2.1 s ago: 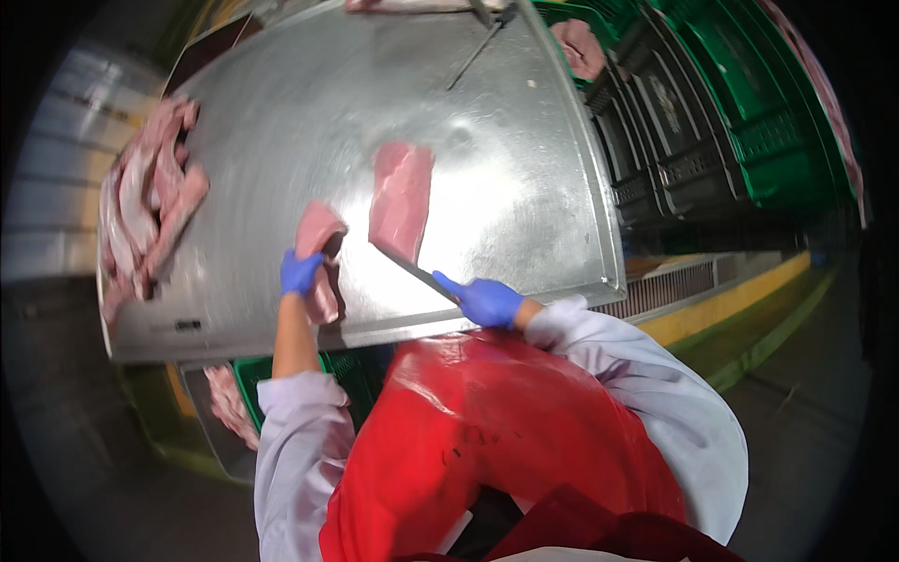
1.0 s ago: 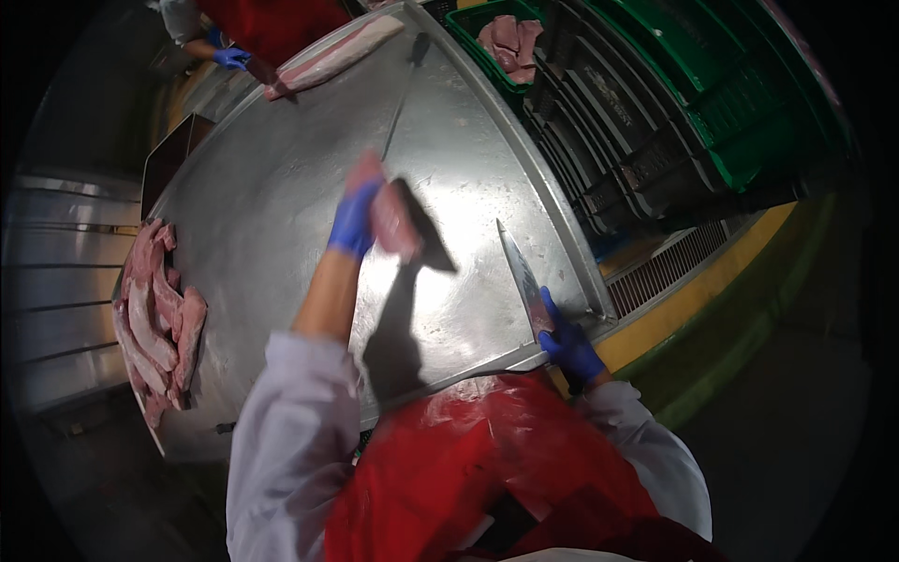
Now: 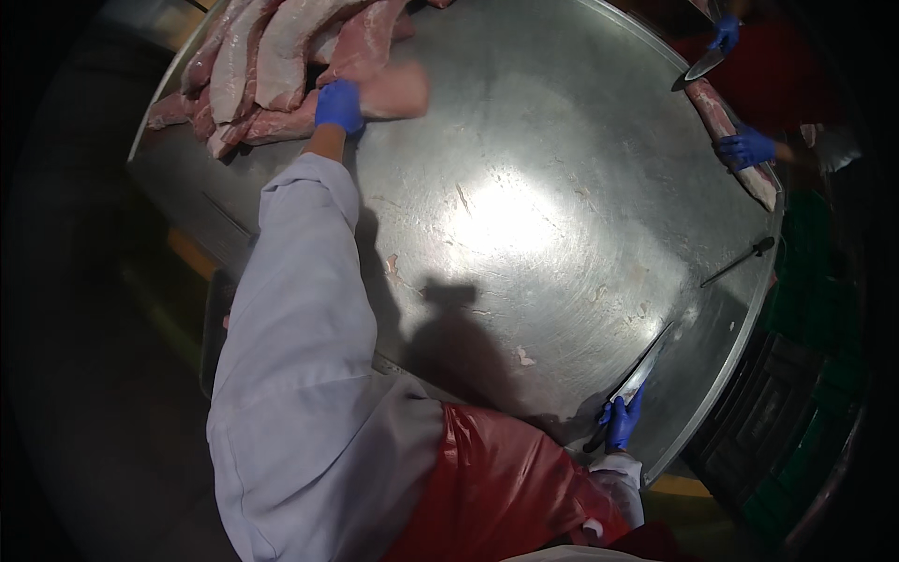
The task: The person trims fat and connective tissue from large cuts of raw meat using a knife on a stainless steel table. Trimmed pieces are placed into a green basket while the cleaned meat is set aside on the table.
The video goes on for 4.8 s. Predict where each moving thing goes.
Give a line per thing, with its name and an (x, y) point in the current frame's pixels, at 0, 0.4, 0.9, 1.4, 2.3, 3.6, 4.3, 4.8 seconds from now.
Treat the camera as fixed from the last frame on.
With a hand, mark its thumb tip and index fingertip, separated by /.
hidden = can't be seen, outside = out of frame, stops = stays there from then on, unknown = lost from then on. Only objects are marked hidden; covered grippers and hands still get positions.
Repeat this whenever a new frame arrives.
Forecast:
large butcher knife: (636, 377) (635, 378) (635, 381) (679, 427) (675, 356) (625, 370) (562, 363) (503, 369)
long pork loin: (344, 107) (334, 145) (528, 327) (553, 325) (566, 329) (568, 313) (558, 299) (558, 299)
strip of trimmed fat: hidden hidden hidden hidden hidden (660, 364) (644, 422) (547, 508)
left hand: (354, 108)/(351, 88) (353, 153)/(352, 132) (535, 332)/(530, 306) (509, 368)/(508, 354) (658, 377)/(652, 372) (683, 348)/(681, 347) (716, 385)/(721, 392) outside
right hand: (617, 399)/(642, 379) (619, 395)/(639, 379) (622, 394)/(644, 375) (658, 442)/(670, 428) (649, 385)/(674, 362) (612, 395)/(626, 361) (558, 377)/(568, 351) (507, 385)/(514, 350)

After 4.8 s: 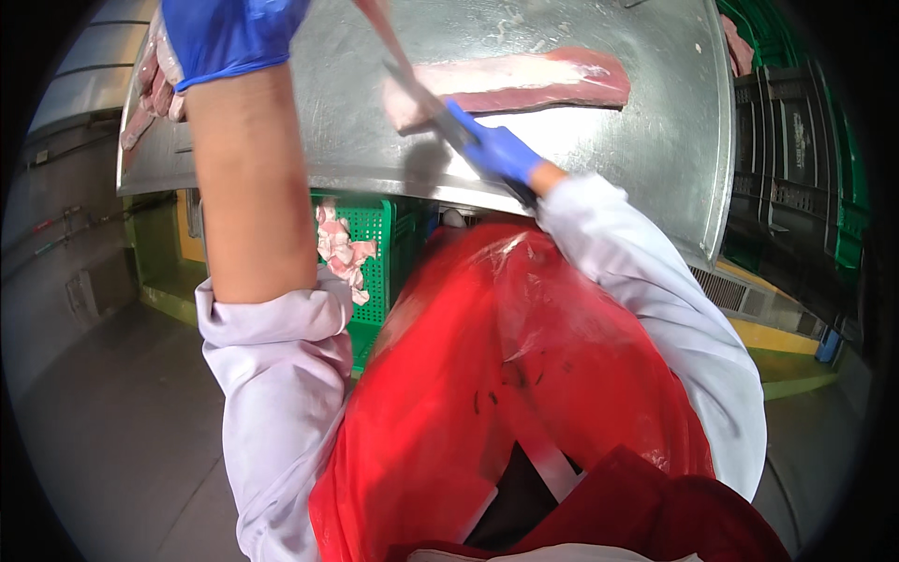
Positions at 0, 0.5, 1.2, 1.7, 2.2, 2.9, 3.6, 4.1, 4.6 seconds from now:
large butcher knife: (447, 124) (442, 114) (582, 103) (599, 199) (570, 59) (533, 107) (462, 96) (496, 74) (479, 130)
strip of trimmed fat: (379, 25) (150, 270) hidden hidden hidden hidden hidden hidden hidden
strip of trimmed fat: hidden hidden hidden hidden hidden (523, 64) (477, 31) (296, 187) hidden
right hand: (460, 138)/(449, 101) (459, 141)/(453, 107) (584, 129)/(596, 93) (616, 266)/(621, 219) (569, 100)/(585, 68) (530, 114)/(544, 76) (481, 142)/(480, 102) (496, 107)/(509, 67) (478, 177)/(496, 130)

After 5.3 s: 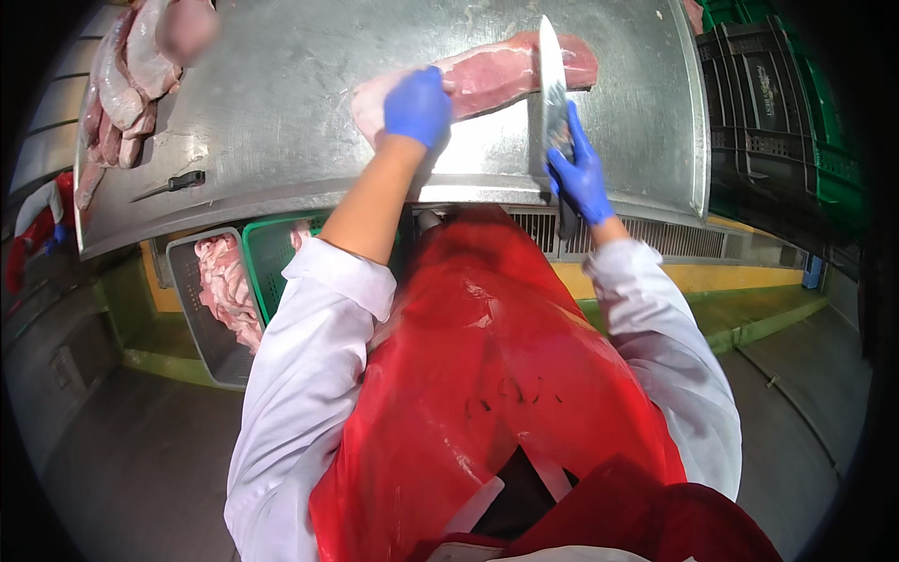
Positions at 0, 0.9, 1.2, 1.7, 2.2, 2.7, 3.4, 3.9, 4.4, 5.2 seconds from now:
large butcher knife: (553, 98) (398, 120) (386, 150) (320, 98) (543, 25) (538, 44) (562, 39) (511, 44) (513, 104) (473, 141)
long pork loin: (475, 81) (472, 83) (461, 85) (447, 89) (438, 93) (490, 91) (490, 97) (491, 94) (498, 94) (472, 96)
strip of trimmed fat: hidden (377, 107) (351, 110) (280, 131) hidden hidden hidden hidden hidden hidden
strip of trimmed fat: hidden hidden hidden hidden hidden hidden hidden hidden (467, 62) (399, 40)
left hand: (450, 89)/(437, 87) (385, 70)/(384, 78) (342, 78)/(346, 82) (265, 142)/(263, 129) (319, 150)/(291, 128) (454, 144)/(424, 119) (492, 73)/(481, 71) (494, 58)/(486, 66) (476, 33)/(471, 34) (352, 2)/(352, 5)
right hand: (552, 151)/(572, 106) (403, 148)/(416, 101) (397, 179)/(400, 129) (340, 145)/(339, 98) (542, 51)/(552, 17) (553, 72)/(545, 37) (566, 86)/(574, 44) (530, 83)/(521, 46) (528, 132)/(517, 88) (506, 174)/(485, 125)

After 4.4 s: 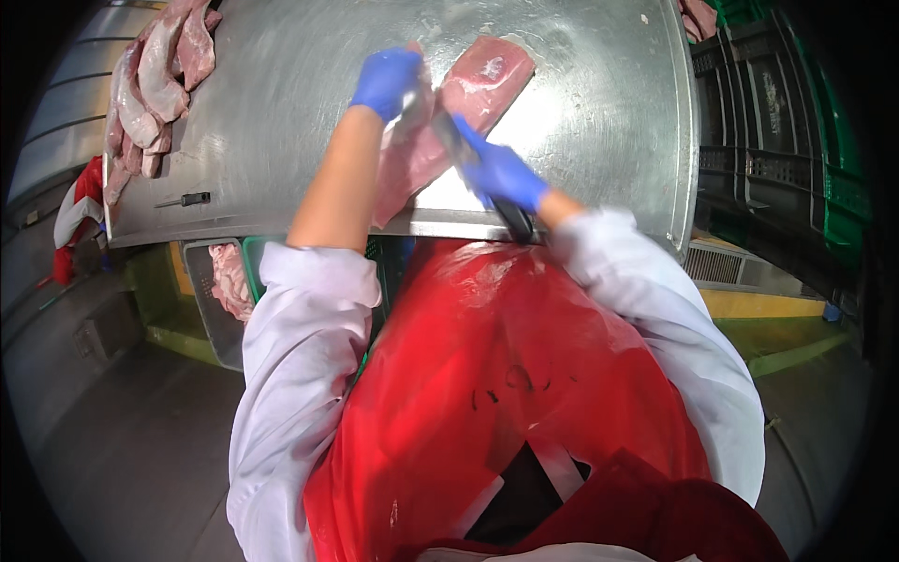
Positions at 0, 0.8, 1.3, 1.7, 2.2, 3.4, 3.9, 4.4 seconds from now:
large butcher knife: (452, 138) (413, 177) (313, 183) (376, 182) (449, 175) (673, 174) (604, 132) (558, 105)
long pork loin: (442, 126) (389, 144) (389, 144) (389, 144) (408, 116) hidden hidden hidden
short lean pork piece: hidden hidden hidden hidden (472, 102) (538, 70) hidden hidden
long pork loin: (160, 70) (160, 70) (160, 70) (160, 70) (160, 70) (160, 70) (160, 70) (175, 55)
strip of trimmed fat: (414, 96) (326, 96) (184, 201) (228, 353) hidden hidden hidden hidden
left hand: (420, 65)/(418, 66) (282, 67)/(280, 72) (130, 212)/(134, 202) (191, 359)/(189, 344) (394, 123)/(364, 99) (531, 61)/(517, 43) outside (186, 72)/(154, 85)
right hand: (464, 166)/(460, 120) (445, 208)/(424, 161) (340, 193)/(311, 164) (424, 207)/(390, 171) (480, 225)/(465, 174) (665, 224)/(684, 191) (606, 183)/(621, 144) (561, 165)/(576, 118)

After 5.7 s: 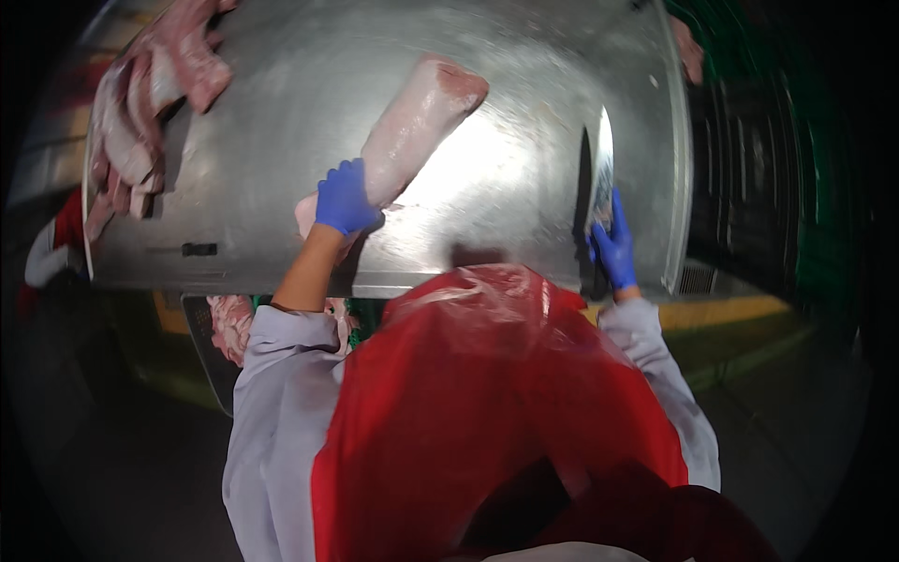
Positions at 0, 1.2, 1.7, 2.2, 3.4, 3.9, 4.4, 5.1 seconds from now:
large butcher knife: (603, 176) (564, 178) (549, 103) (516, 161) (442, 150) (404, 241) (322, 219) (537, 125)
long pork loin: (398, 145) (447, 148) (444, 146) (448, 146) (460, 152) (439, 163) (439, 163) (435, 150)
strip of trimmed fat: hidden hidden hidden hidden (477, 173) (425, 238) (175, 294) hidden
left hand: (373, 210)/(357, 166) (546, 138)/(536, 138) (551, 124)/(541, 126) (533, 100)/(530, 105) (554, 67)/(560, 76) (524, 90)/(555, 76) (98, 468)/(89, 451) (276, 320)/(256, 304)
right hand: (594, 225)/(615, 192) (570, 208)/(577, 170) (548, 159)/(558, 118) (524, 179)/(520, 141) (437, 188)/(438, 144) (412, 254)/(403, 231) (344, 248)/(338, 205) (535, 152)/(545, 123)

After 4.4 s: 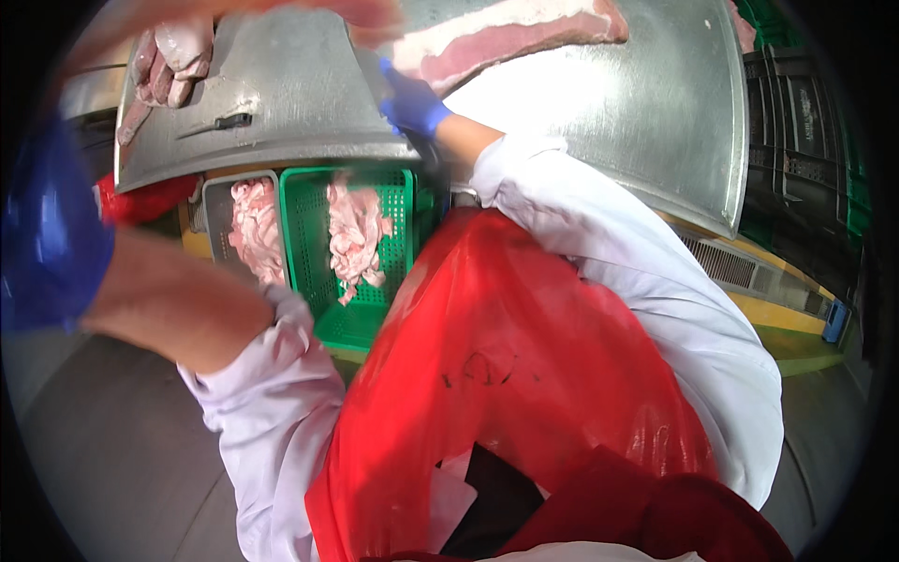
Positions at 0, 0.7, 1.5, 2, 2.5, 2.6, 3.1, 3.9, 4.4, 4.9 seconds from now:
large butcher knife: (374, 73) (601, 25) (623, 14) outside (551, 23) (547, 25) outside (454, 57) (411, 71) (369, 98)
long pork loin: (499, 35) (498, 37) (498, 33) (479, 43) (485, 35) (484, 35) (487, 30) (476, 31) stops
strip of trimmed fat: hidden hidden hidden hidden hidden hidden hidden outside (402, 50) (312, 170)
right hand: (393, 104)/(392, 64) (599, 47)/(608, 27) (614, 42)/(636, 20) (570, 27)/(575, 3) (558, 38)/(569, 7) (552, 46)/(558, 14) (520, 41)/(520, 10) (461, 73)/(463, 34) (430, 97)/(420, 65) (391, 137)/(386, 90)

